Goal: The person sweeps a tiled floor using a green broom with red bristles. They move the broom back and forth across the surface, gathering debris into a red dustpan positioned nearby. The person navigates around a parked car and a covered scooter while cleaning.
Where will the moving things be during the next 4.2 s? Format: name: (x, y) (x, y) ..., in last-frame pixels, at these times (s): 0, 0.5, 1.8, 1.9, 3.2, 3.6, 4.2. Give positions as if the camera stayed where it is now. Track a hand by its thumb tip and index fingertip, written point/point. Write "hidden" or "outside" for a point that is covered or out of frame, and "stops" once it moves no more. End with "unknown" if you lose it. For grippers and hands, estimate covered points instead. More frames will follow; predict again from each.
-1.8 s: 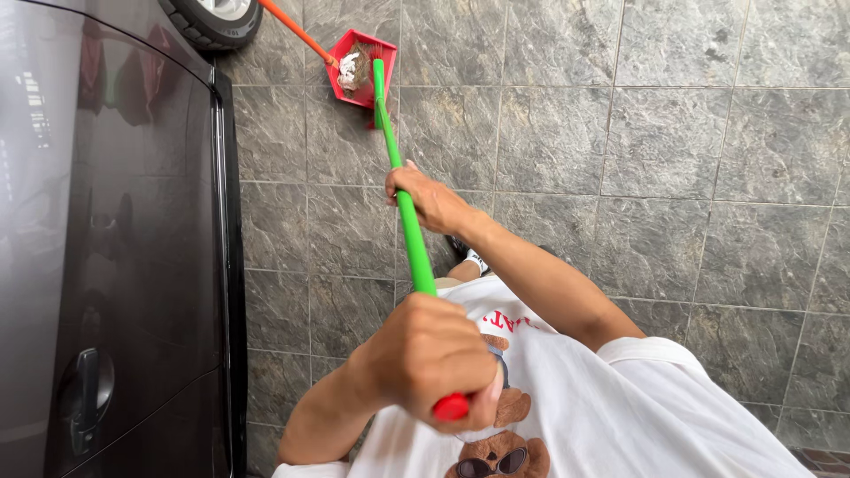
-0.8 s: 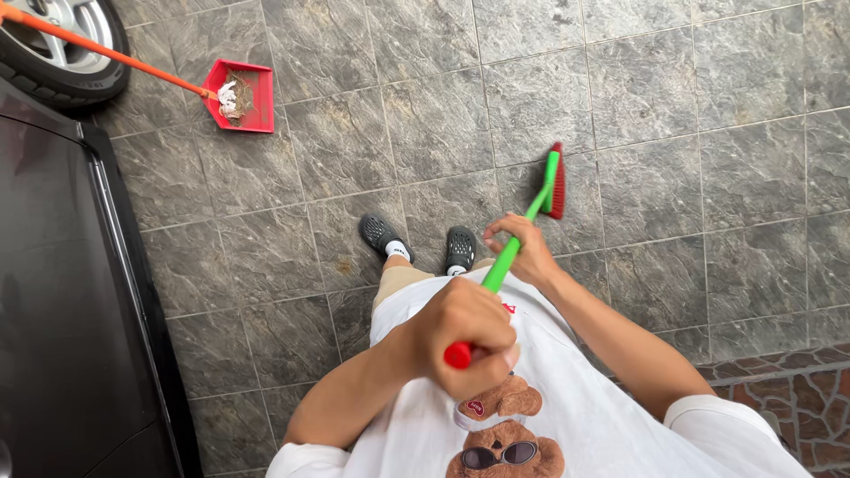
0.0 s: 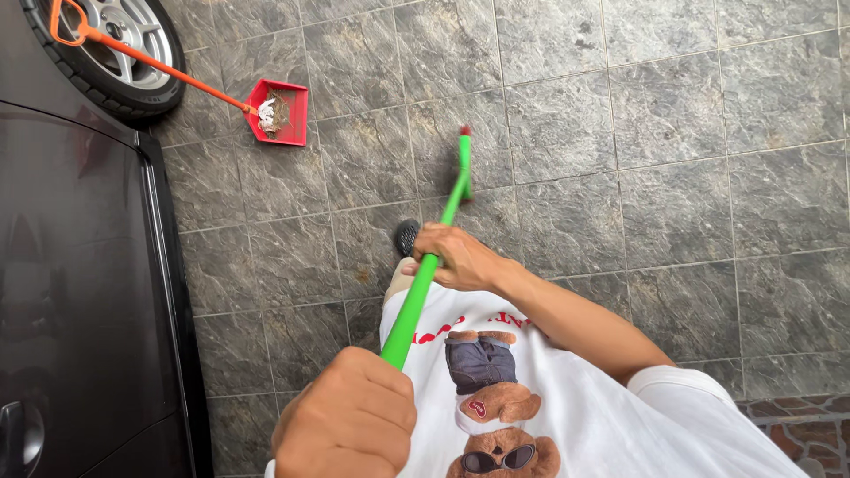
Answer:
green broom with red bristles: (446, 219) (569, 234) (539, 196) (651, 189) (438, 105) (611, 72) (849, 15)
left hand: (393, 467)/(356, 454) (491, 289)/(459, 287) (494, 389)/(454, 373) (604, 297)/(562, 290) (616, 170)/(593, 182) (830, 222)/(786, 223) outside/(830, 59)
right hand: (407, 274)/(430, 264) (531, 250)/(547, 246) (498, 251)/(513, 240) (599, 234)/(604, 223) (449, 166)/(466, 153) (584, 175)/(589, 157) (770, 93)/(761, 79)

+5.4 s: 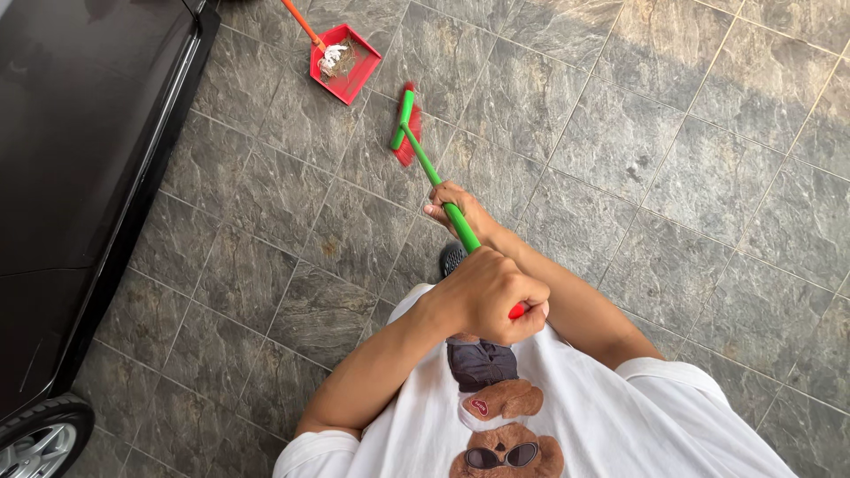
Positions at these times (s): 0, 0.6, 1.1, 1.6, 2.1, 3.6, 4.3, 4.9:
green broom with red bristles: (436, 181) (699, 231) (827, 270) (678, 201) (485, 148) (754, 143) (610, 74) (672, 23)
left hand: (538, 306)/(515, 311) (764, 437)/(695, 428) (836, 289)/(785, 295) (813, 324)/(766, 335) (609, 266)/(584, 278) outside outside/(846, 157) (699, 57)/(663, 88)
right hand: (425, 210)/(439, 212) (604, 281)/(610, 269) (739, 279)/(739, 267) (629, 239)/(637, 232) (471, 201)/(482, 197) (680, 222)/(685, 206) (575, 154)/(592, 142) (602, 103)/(615, 100)

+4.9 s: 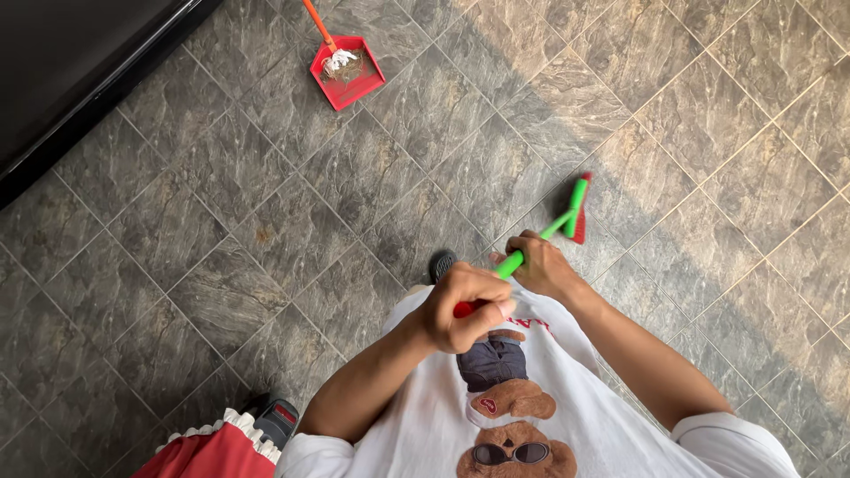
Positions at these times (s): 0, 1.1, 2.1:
green broom with red bristles: (545, 235) (732, 86) (509, 139)
left hand: (506, 305)/(479, 311) (736, 175)/(698, 182) (663, 235)/(643, 246)
right hand: (491, 256)/(508, 256) (648, 143)/(658, 146) (482, 196)/(495, 191)

